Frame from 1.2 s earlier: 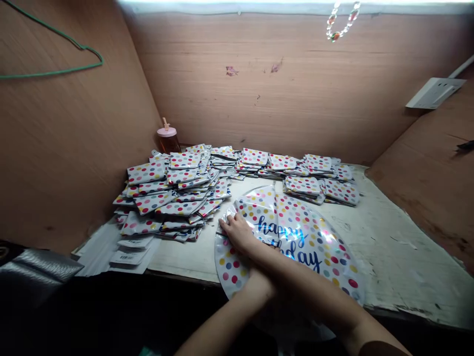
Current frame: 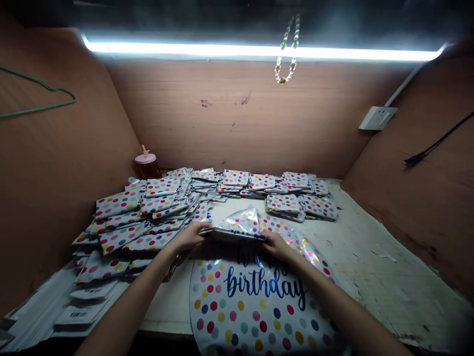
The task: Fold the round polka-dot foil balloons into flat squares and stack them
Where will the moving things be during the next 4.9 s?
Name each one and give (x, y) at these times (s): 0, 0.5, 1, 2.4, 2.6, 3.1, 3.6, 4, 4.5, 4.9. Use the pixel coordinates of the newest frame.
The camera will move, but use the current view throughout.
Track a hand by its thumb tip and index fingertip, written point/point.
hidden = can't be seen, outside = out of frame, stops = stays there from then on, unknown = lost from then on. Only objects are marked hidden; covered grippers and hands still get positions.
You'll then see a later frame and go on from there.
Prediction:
polka-dot foil balloon: (236, 228) (235, 221) (264, 290) (233, 280) (236, 278) (120, 191) (121, 197) (115, 201) stops
polka-dot foil balloon: (263, 287) (263, 287) (263, 287) (263, 287) (263, 287) (263, 287) (266, 285) (265, 283) (263, 281) (260, 262)
left hand: (212, 236)/(214, 231) (247, 236)/(251, 217) (259, 308)/(276, 303) (243, 313)/(239, 269) (246, 309)/(244, 267) (116, 203)/(121, 194) (135, 209)/(126, 192) outside (252, 311)/(249, 270) (244, 295)/(238, 255)
right hand: (260, 240)/(256, 242) (251, 217)/(252, 217) (290, 316)/(278, 307) (244, 275)/(242, 255) (249, 278)/(244, 257) unknown

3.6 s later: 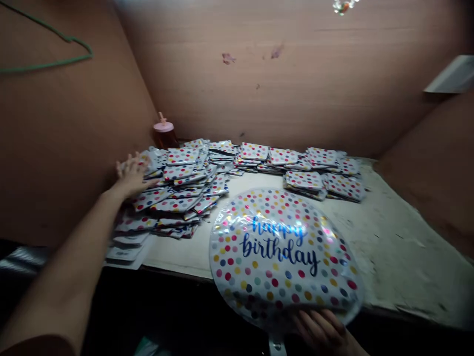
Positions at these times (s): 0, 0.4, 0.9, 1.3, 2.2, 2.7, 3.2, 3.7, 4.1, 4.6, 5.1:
polka-dot foil balloon: (280, 252) (281, 250) (276, 249) (275, 233) (278, 248) (277, 224) (280, 228) (278, 222) (268, 220) (253, 218) (251, 218)
left hand: (159, 173)/(149, 158) (243, 317)/(258, 302) (267, 270)/(266, 238) (259, 257)/(255, 224) (222, 243)/(224, 247) (231, 226)/(231, 217) (304, 277)/(296, 243) (304, 276)/(296, 243) unknown
right hand: (315, 339)/(293, 329) (321, 325)/(323, 334) (292, 222)/(292, 227) (303, 227)/(307, 230) (354, 273)/(343, 267) (338, 236)/(341, 244) (358, 257)/(365, 266) (351, 251)/(362, 254) (370, 251)/(378, 264) (267, 215)/(263, 209) (221, 222)/(220, 230)

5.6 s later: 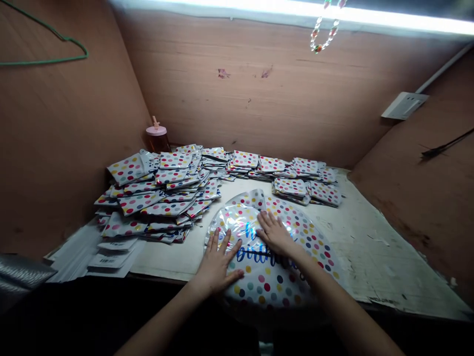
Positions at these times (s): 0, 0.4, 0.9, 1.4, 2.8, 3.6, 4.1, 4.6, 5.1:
polka-dot foil balloon: (238, 225) (241, 225) (243, 223) (244, 203) (271, 264) (257, 256) (252, 257) (254, 269) (246, 246)
left hand: (242, 272)/(241, 242) (243, 273)/(241, 242) (216, 234)/(226, 230) (226, 196)/(222, 186) (246, 282)/(249, 268) (289, 282)/(283, 251) (258, 297)/(272, 274) (231, 263)/(237, 260) (231, 247)/(233, 233)
right hand: (253, 231)/(254, 216) (266, 224)/(257, 212) (271, 233)/(264, 232) (264, 201)/(264, 204) (304, 300)/(291, 280) (287, 249)/(285, 244) (284, 303)/(271, 280) (274, 256)/(268, 253) (262, 232)/(263, 232)

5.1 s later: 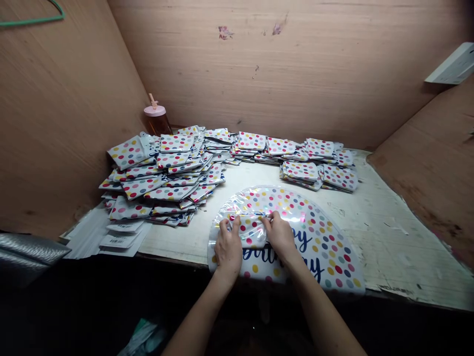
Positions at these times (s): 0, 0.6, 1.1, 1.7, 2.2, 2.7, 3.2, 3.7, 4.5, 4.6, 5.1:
polka-dot foil balloon: (250, 231) (245, 239) (205, 205) (140, 150) (135, 144) stops
polka-dot foil balloon: (296, 242) (296, 242) (296, 242) (296, 242) (278, 244) (275, 232) (278, 232) (277, 210) (273, 207) (274, 208) (282, 220)
stack of flat round foil balloons: hidden hidden hidden hidden (279, 246) (278, 231) (280, 230) (278, 211) (274, 207) (275, 208) (292, 219)
small stack of folded balloons: (300, 174) (300, 174) (300, 174) (300, 174) (300, 174) (299, 171) (302, 171) (306, 152) (291, 140) (291, 140) (294, 142)
left hand: (234, 232)/(237, 218) (254, 259)/(248, 225) (178, 218)/(189, 206) (162, 158)/(150, 147) (236, 205)/(231, 203) (231, 197)/(232, 198) (231, 197)/(232, 202) (235, 177)/(235, 177) (234, 185)/(237, 184) (233, 185)/(237, 184) (258, 253)/(273, 243)
right hand: (267, 217)/(268, 218) (249, 233)/(246, 217) unknown

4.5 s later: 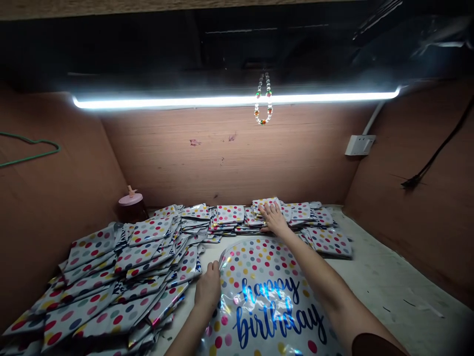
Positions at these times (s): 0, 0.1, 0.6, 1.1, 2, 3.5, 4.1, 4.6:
polka-dot foil balloon: (267, 307) (269, 308) (283, 341) outside (289, 355) (268, 302) (261, 305) (222, 312)
stack of flat round foil balloons: (267, 309) (268, 310) (285, 352) outside stops
left hand: (214, 276)/(219, 273) (214, 276)/(218, 273) outside outside outside outside/(298, 332) outside/(289, 332) unknown
right hand: (261, 230)/(259, 207) (262, 229)/(259, 206) outside outside outside (356, 317)/(363, 317) (329, 288)/(330, 289) (206, 325)/(207, 303)

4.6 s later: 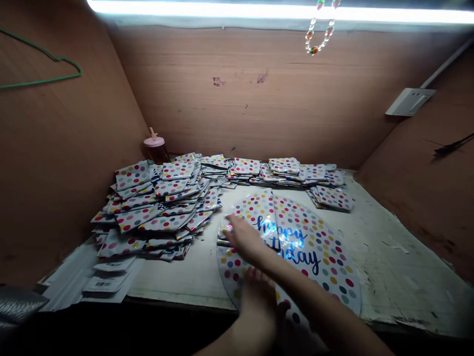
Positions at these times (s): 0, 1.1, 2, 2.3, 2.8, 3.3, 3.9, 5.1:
polka-dot foil balloon: (250, 220) (248, 224) (253, 226) (250, 217) (253, 202) (275, 214) (275, 259) (266, 260)
right hand: (231, 231)/(230, 221) (278, 247)/(265, 231) (285, 243)/(270, 230) (279, 226)/(271, 225) (267, 201)/(270, 201) (286, 231)/(293, 213) (295, 265)/(286, 266) (283, 300)/(265, 248)

